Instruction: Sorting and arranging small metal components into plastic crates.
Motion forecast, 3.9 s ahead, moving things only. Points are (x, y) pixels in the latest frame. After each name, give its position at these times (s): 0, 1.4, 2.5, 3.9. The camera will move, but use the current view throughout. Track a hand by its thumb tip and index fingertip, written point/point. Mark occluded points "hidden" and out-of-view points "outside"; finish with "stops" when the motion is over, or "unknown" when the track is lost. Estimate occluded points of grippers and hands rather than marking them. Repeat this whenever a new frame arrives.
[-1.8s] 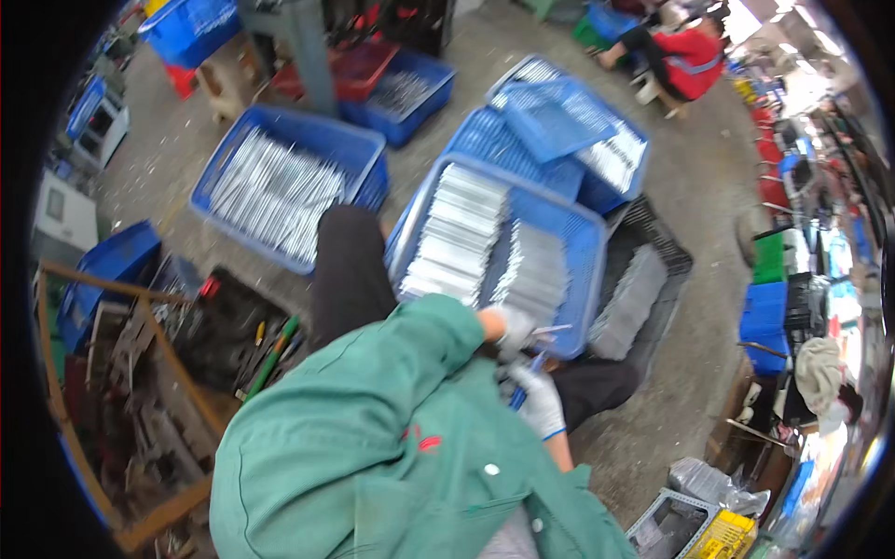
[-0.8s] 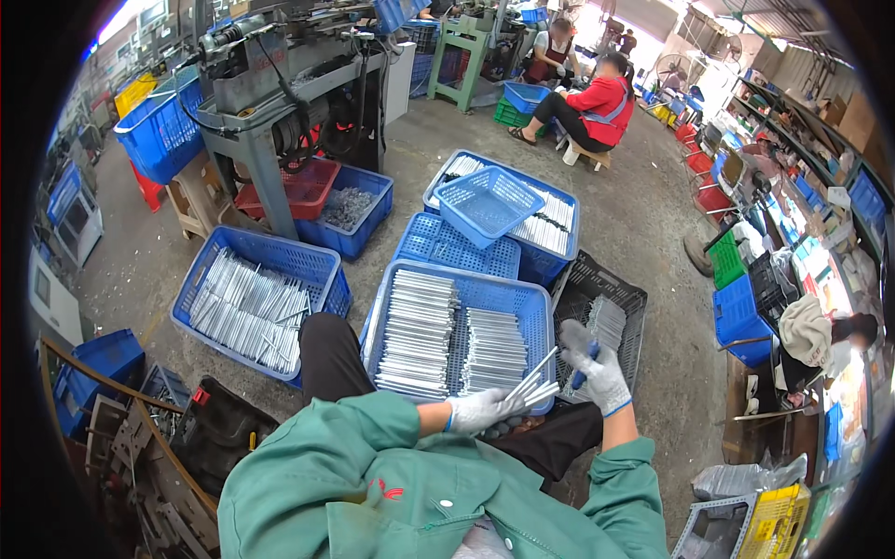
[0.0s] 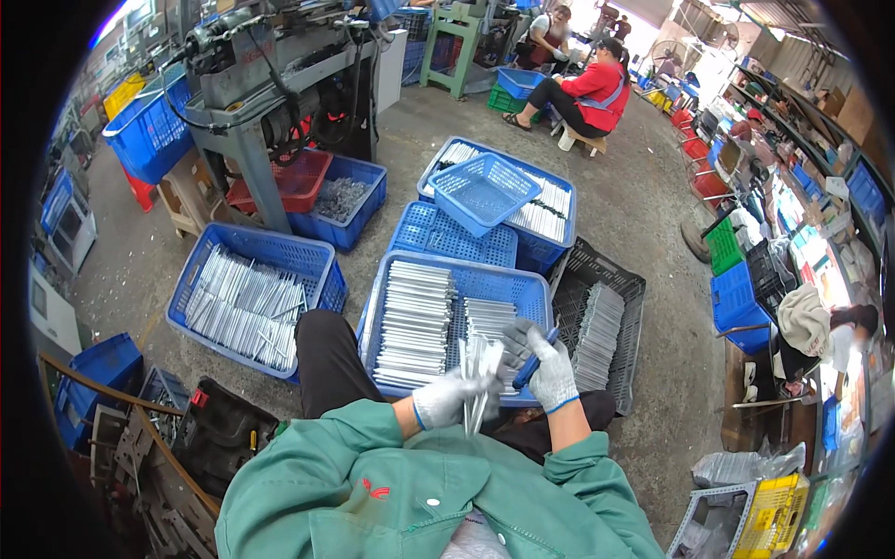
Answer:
blue-handled deburring tool: (534, 361) (491, 406) (481, 399) (471, 402)
handful of silver metal tubes: (480, 382) (407, 350) (398, 360) (403, 384)
left hand: (488, 380)/(498, 374) (401, 366)/(417, 356) (396, 372)/(404, 359) (409, 392)/(417, 379)
right hand: (531, 332)/(519, 323) (485, 396)/(479, 381) (481, 403)/(481, 392) (478, 404)/(476, 398)

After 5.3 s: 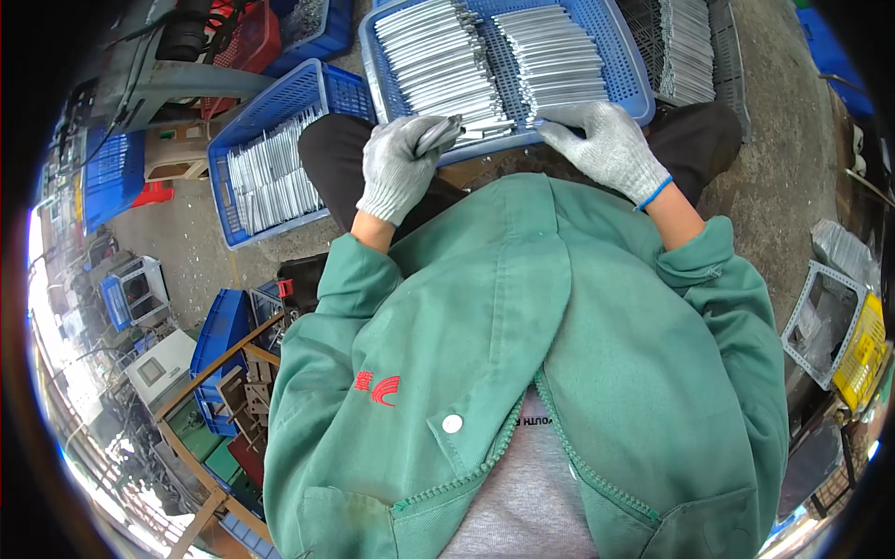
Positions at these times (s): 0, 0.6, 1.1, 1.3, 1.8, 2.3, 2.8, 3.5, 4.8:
blue-handled deburring tool: (544, 127) (554, 132) (541, 142) (538, 143) (542, 141) (541, 143) (539, 145) (549, 133) (542, 145)
handful of silver metal tubes: (435, 134) (452, 114) (451, 134) (458, 139) (468, 147) (464, 150) (460, 147) (458, 112) (478, 146)
left hand: (438, 144)/(443, 127) (452, 128)/(456, 113) (460, 148)/(468, 135) (468, 152)/(477, 142) (467, 150)/(471, 141) (469, 152)/(473, 142) (468, 151)/(473, 139) (457, 127)/(454, 111) (483, 151)/(481, 146)
right hand: (548, 132)/(544, 123) (557, 137)/(559, 131) (547, 147)/(545, 137) (546, 147)/(544, 135) (551, 147)/(550, 142) (551, 148)/(546, 140) (543, 149)/(542, 145) (554, 137)/(558, 134) (549, 152)/(550, 147)

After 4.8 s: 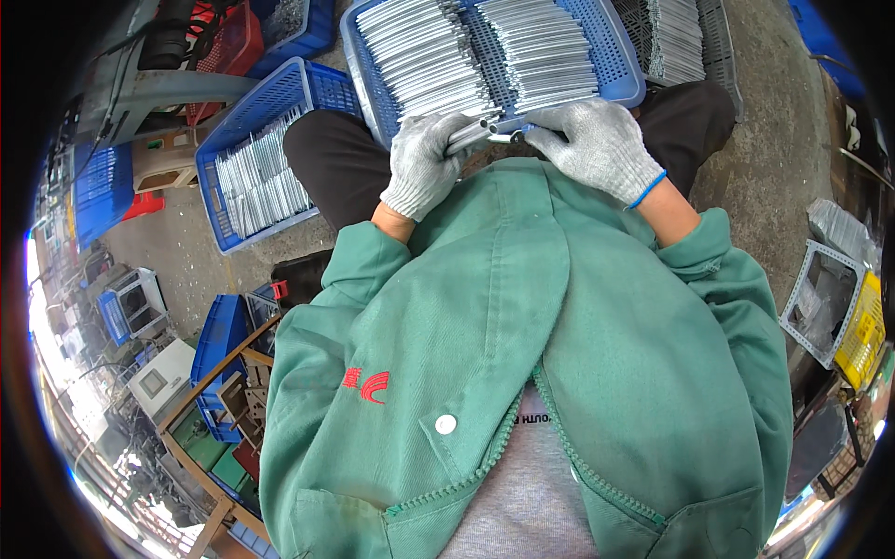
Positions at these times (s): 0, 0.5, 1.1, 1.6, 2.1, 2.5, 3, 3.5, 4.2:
handful of silver metal tubes: (466, 134) (463, 136) (453, 112) (450, 91) (458, 126) (469, 132) (477, 137) (476, 136) (458, 101)
left hand: (471, 139)/(469, 134) (470, 142)/(471, 133) (463, 124)/(461, 109) (448, 107)/(444, 93) (474, 145)/(481, 131) (479, 144)/(483, 135) (486, 137)/(480, 125) (485, 140)/(480, 127) (464, 108)/(458, 99)
right hand: (539, 137)/(540, 132) (539, 136)/(538, 130) (535, 120)/(534, 113) (543, 133)/(549, 123) (538, 135)/(537, 125) (534, 139)/(529, 125) (536, 139)/(532, 128) (535, 140)/(533, 128) (530, 122)/(537, 119)

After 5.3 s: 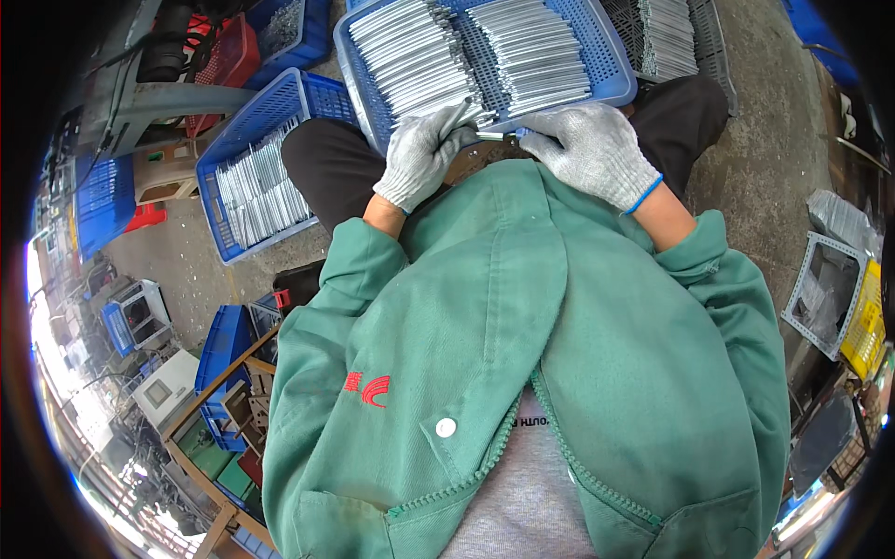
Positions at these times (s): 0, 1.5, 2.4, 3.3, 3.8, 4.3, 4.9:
blue-handled deburring tool: (526, 134) (525, 142) (537, 116) (526, 142) (525, 142) (522, 141) (531, 121)
handful of silver metal tubes: (456, 124) (460, 134) (449, 103) (472, 136) (473, 139) (472, 139) (441, 94)
left hand: (466, 137)/(471, 121) (470, 140)/(472, 129) (450, 116)/(456, 103) (479, 141)/(485, 125) (480, 142)/(488, 125) (480, 140)/(486, 125) (441, 102)/(437, 89)
right hand: (532, 137)/(535, 129) (531, 145)/(533, 140) (539, 120)/(547, 120) (534, 147)/(539, 140) (534, 145)/(540, 140) (532, 142)/(537, 139) (531, 126)/(540, 118)

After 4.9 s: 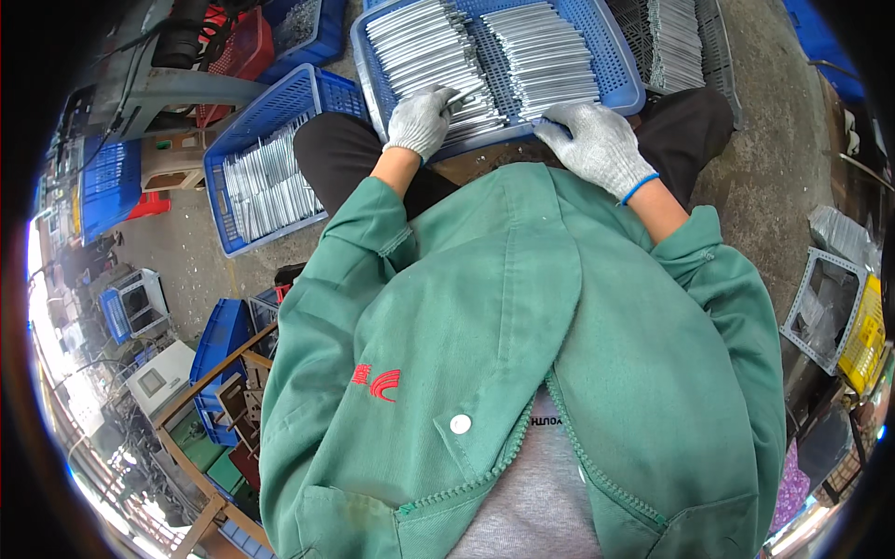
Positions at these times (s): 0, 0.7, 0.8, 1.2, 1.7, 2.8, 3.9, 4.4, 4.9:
blue-handled deburring tool: (543, 126) (539, 135) (540, 138) (541, 143) (541, 139) (554, 130) (564, 138) (541, 117) (500, 109)
handful of silver metal tubes: (454, 96) (485, 131) (489, 134) (493, 135) (496, 135) (472, 113) hidden hidden hidden
left hand: (454, 104)/(451, 91) (483, 139)/(486, 129) (487, 142)/(488, 131) (494, 143)/(494, 131) (497, 142)/(498, 128) (477, 122)/(474, 106) (464, 135)/(479, 76) (456, 140)/(453, 78) (459, 144)/(458, 83)
right hand: (543, 130)/(552, 123) (546, 140)/(554, 142) (547, 142)/(555, 142) (547, 148)/(551, 142) (548, 142)/(553, 140) (557, 132)/(563, 126) (562, 140)/(567, 138) (523, 81)/(519, 92) (465, 64)/(462, 70)

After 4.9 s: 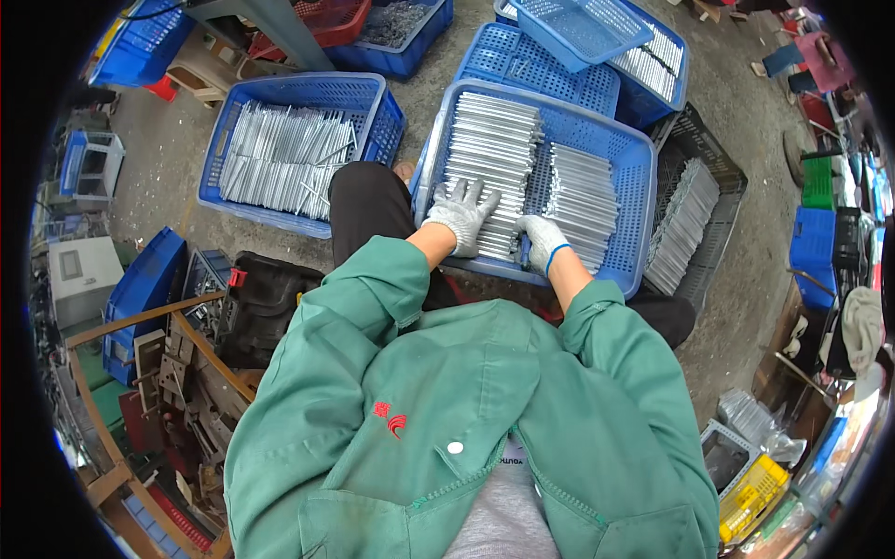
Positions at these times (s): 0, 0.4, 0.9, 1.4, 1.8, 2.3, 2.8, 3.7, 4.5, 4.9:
blue-handled deburring tool: (524, 249) (527, 250) (526, 237) (523, 200) (526, 225) (538, 195) (561, 232) (636, 340) (635, 334) (634, 331)
left hand: (467, 245)/(495, 191) (484, 227)/(510, 191) (501, 194)/(517, 173) (505, 158)/(522, 131) (501, 181)/(522, 127) (497, 195)/(509, 131) (502, 220)/(521, 166) (508, 213)/(513, 205) (496, 197)/(491, 207) (499, 212)/(502, 226)
right hand: (520, 194)/(514, 196) (523, 200)/(517, 199) (526, 199)/(521, 194) (525, 173)/(518, 165) (528, 199)/(521, 196) (532, 186)/(537, 166) (556, 219)/(559, 193) (641, 335)/(641, 295) unknown

